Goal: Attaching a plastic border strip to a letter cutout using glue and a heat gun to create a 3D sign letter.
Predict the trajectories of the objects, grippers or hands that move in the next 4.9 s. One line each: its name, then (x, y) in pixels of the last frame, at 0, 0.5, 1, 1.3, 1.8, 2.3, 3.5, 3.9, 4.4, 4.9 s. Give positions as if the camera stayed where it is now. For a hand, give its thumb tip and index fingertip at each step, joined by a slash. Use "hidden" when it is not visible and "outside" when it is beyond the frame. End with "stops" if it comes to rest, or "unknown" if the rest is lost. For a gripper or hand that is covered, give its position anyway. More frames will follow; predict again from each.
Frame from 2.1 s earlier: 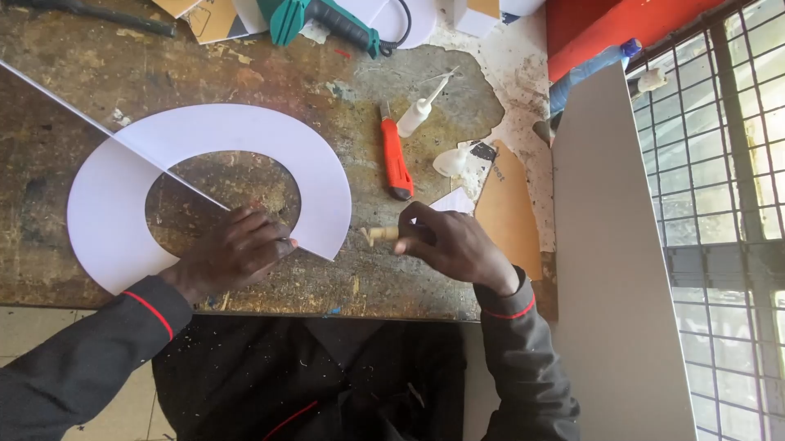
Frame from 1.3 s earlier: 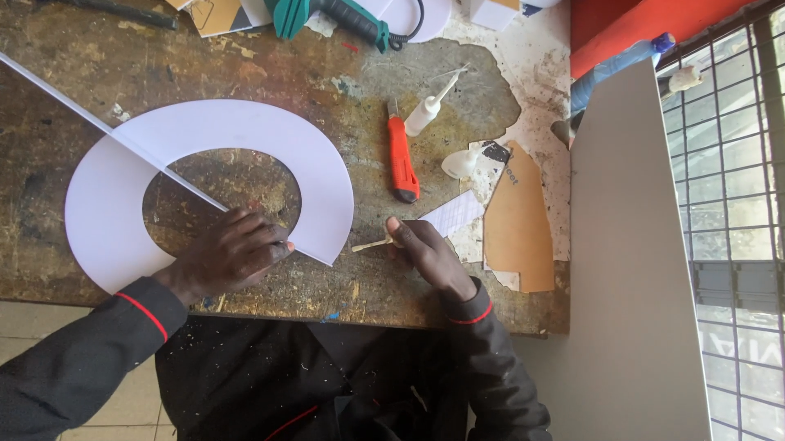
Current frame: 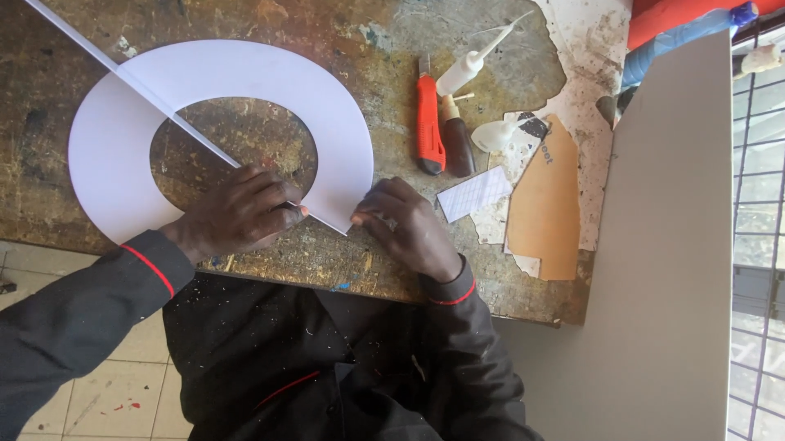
white C-shaped letter cutout: (215, 69) (215, 69) (215, 69) (215, 69) (215, 69) (196, 72) (227, 70) stops
long white plastic strip: (173, 116) (175, 117) (174, 117) (167, 111) (170, 110) (159, 105) (150, 108) (151, 115) (159, 121) (166, 128)
left hand: (289, 214)/(289, 218) (285, 212)/(292, 222) (286, 216)/(294, 221) (290, 213)/(292, 221) (289, 213)/(293, 220) (295, 216)/(298, 220) (304, 218)/(308, 223) (306, 216)/(308, 226) (311, 219)/(312, 225) (305, 215)/(311, 222)
right hand: (353, 217)/(356, 215) (363, 205)/(367, 207) (365, 204)/(369, 206) (368, 195)/(365, 193) (356, 171)/(351, 166) (334, 136)/(339, 100) (310, 131)/(311, 98) (311, 131)/(308, 104) (309, 130)/(306, 103) (303, 125)/(306, 103)

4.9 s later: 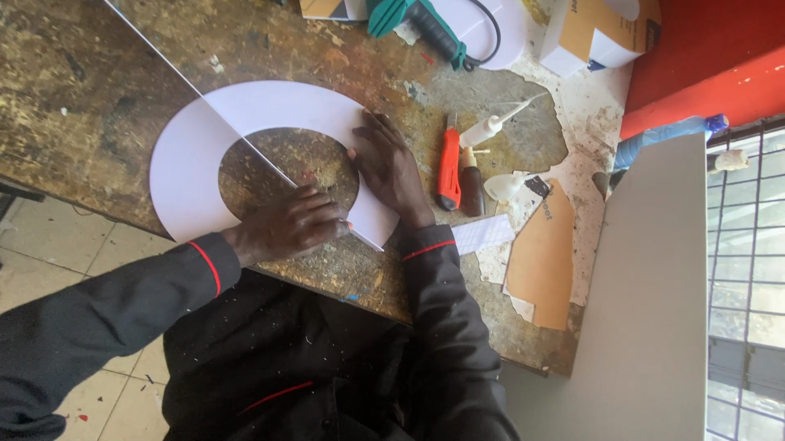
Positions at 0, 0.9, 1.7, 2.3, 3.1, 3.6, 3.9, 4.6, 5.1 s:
long white plastic strip: (235, 132) (240, 135) (237, 139) (238, 136) (250, 132) stops
left hand: (331, 228)/(337, 233) (331, 230)/(336, 235) (288, 198)/(299, 210) (303, 178)/(312, 180) (313, 181)/(330, 182) (311, 179)/(330, 182) (312, 178)/(331, 182) (322, 182)/(326, 190) (324, 188)/(326, 193)
right hand: (348, 150)/(353, 133) (370, 243)/(363, 234) (405, 234)/(391, 206) (412, 191)/(397, 148) (413, 166)/(398, 138) (413, 166)/(399, 137) (413, 166)/(399, 138) (467, 130)/(498, 106) (466, 136)/(488, 122)

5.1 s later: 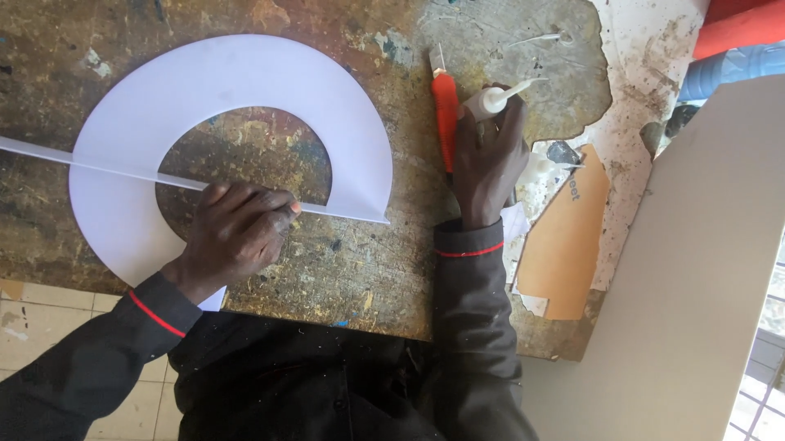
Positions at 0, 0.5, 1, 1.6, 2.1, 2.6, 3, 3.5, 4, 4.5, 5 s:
long white plastic strip: (155, 176) (162, 171) (156, 176) (92, 223) outside outside outside outside (125, 177) (128, 183) (126, 184)
black corded flat iron: hidden hidden hidden hidden outside outside (334, 188) (410, 177) (479, 223) (492, 246) (402, 281)
left hand: (286, 210)/(288, 220) (288, 212)/(295, 224) (284, 212)/(294, 221) (294, 213)/(285, 187) outside outside (316, 157)/(341, 150) (287, 235)/(297, 187) (283, 204)/(300, 203) (283, 208)/(298, 203) (294, 208)/(295, 206)
right hand: (467, 112)/(498, 89) (468, 104)/(503, 93) (464, 111)/(554, 77) (477, 155)/(557, 137) (291, 229)/(289, 189) (243, 259)/(227, 196) (291, 209)/outside (352, 216)/(376, 104) (418, 218)/(463, 173) (419, 244)/(451, 206) (358, 292)/(402, 229)

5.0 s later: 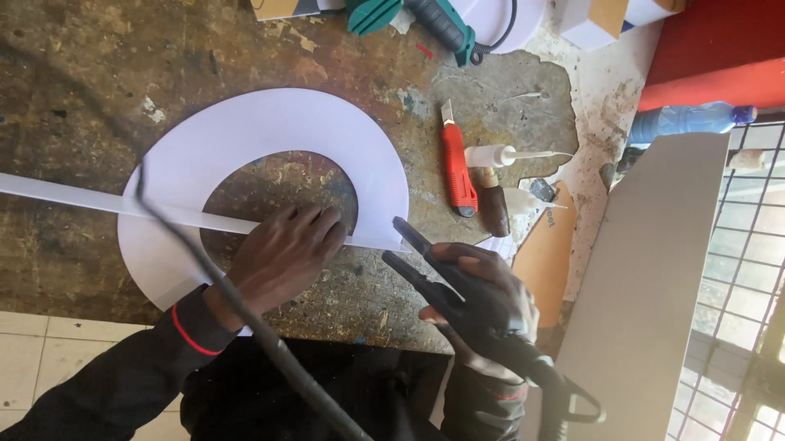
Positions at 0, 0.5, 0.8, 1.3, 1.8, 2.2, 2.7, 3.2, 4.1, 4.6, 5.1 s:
black corded flat iron: (469, 303) (408, 307) (409, 297) (407, 287) (400, 274) (398, 271) (398, 273) (401, 277) (401, 280) (405, 276) (408, 271)
left hand: (328, 234)/(329, 233) (333, 231)/(337, 218) (334, 233)/(335, 224) (327, 238)/(335, 220) (323, 240)/(330, 229) (327, 240)/(331, 230) (330, 239)/(331, 229) (338, 241)/(378, 203) (333, 251)/(369, 215) (334, 268)/(369, 218) (337, 271)/(372, 216)
right hand: (420, 310)/(461, 262) (369, 318)/(406, 273) (370, 315)/(407, 268) (369, 306)/(407, 261) (365, 304)/(401, 257) (362, 300)/(401, 252) (363, 302)/(398, 256) (362, 299)/(400, 253) (362, 291)/(388, 246) (363, 282)/(397, 245) (369, 275)/(395, 248)

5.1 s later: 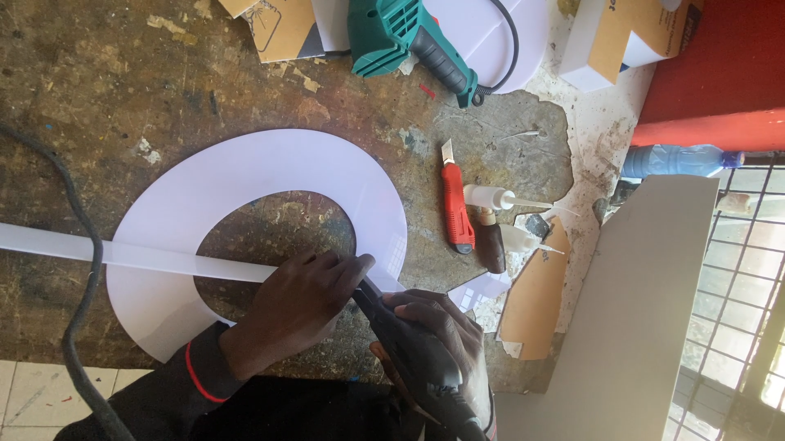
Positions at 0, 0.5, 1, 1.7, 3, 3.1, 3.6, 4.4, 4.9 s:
long white plastic strip: (179, 262) (180, 262) (179, 260) (164, 260) (159, 262) (158, 259) (160, 267) stops
black corded flat iron: (412, 347) (411, 342) (410, 341) (400, 318) (402, 328) stops
left hand: (332, 312)/(370, 260) (337, 298)/(369, 258) (331, 292)/(373, 256) (351, 292)/(367, 255) (345, 286)/(359, 272) (344, 280)/(356, 265) (339, 287)/(356, 277) (338, 282)/(357, 267) (343, 282)/(359, 267)
right hand: (370, 342)/(397, 314) (367, 345)/(398, 306) (369, 343)/(398, 305) (367, 329)/(380, 307) (366, 346)/(386, 332) (363, 347)/(386, 333) (360, 340)/(372, 309) (365, 338)/(392, 296) (364, 340)/(391, 298)

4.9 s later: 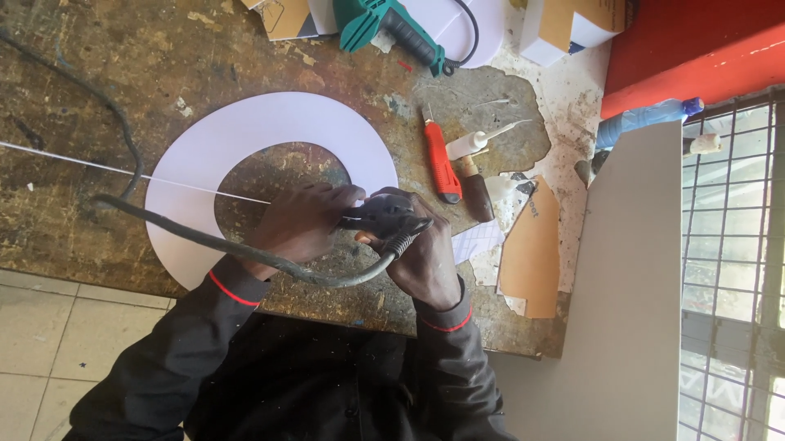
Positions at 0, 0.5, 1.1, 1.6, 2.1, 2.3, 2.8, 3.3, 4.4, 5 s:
white C-shaped letter cutout: (269, 119) (269, 119) (269, 119) (269, 119) (269, 119) (269, 119) (269, 119) (269, 119) (270, 123) (259, 134)
long white plastic strip: (190, 187) (192, 189) (192, 189) (188, 190) (187, 188) (189, 189) (190, 188) (192, 189) (192, 194) (189, 229)
left hand: (341, 218)/(353, 203) (341, 221)/(354, 206) (342, 221)/(354, 207) (334, 226)/(349, 206) (335, 224)/(351, 204) (336, 226)/(351, 204) (337, 223)/(355, 203) (337, 223)/(352, 206) (282, 273)/(281, 257) (288, 268)/(289, 252)
right hand: (354, 233)/(375, 194) (357, 235)/(376, 198) (359, 235)/(376, 197) (362, 234)/(374, 196) (363, 231)/(377, 196) (365, 228)/(376, 194) (365, 233)/(377, 200) (363, 234)/(378, 200) (358, 233)/(373, 209) (363, 230)/(380, 208)

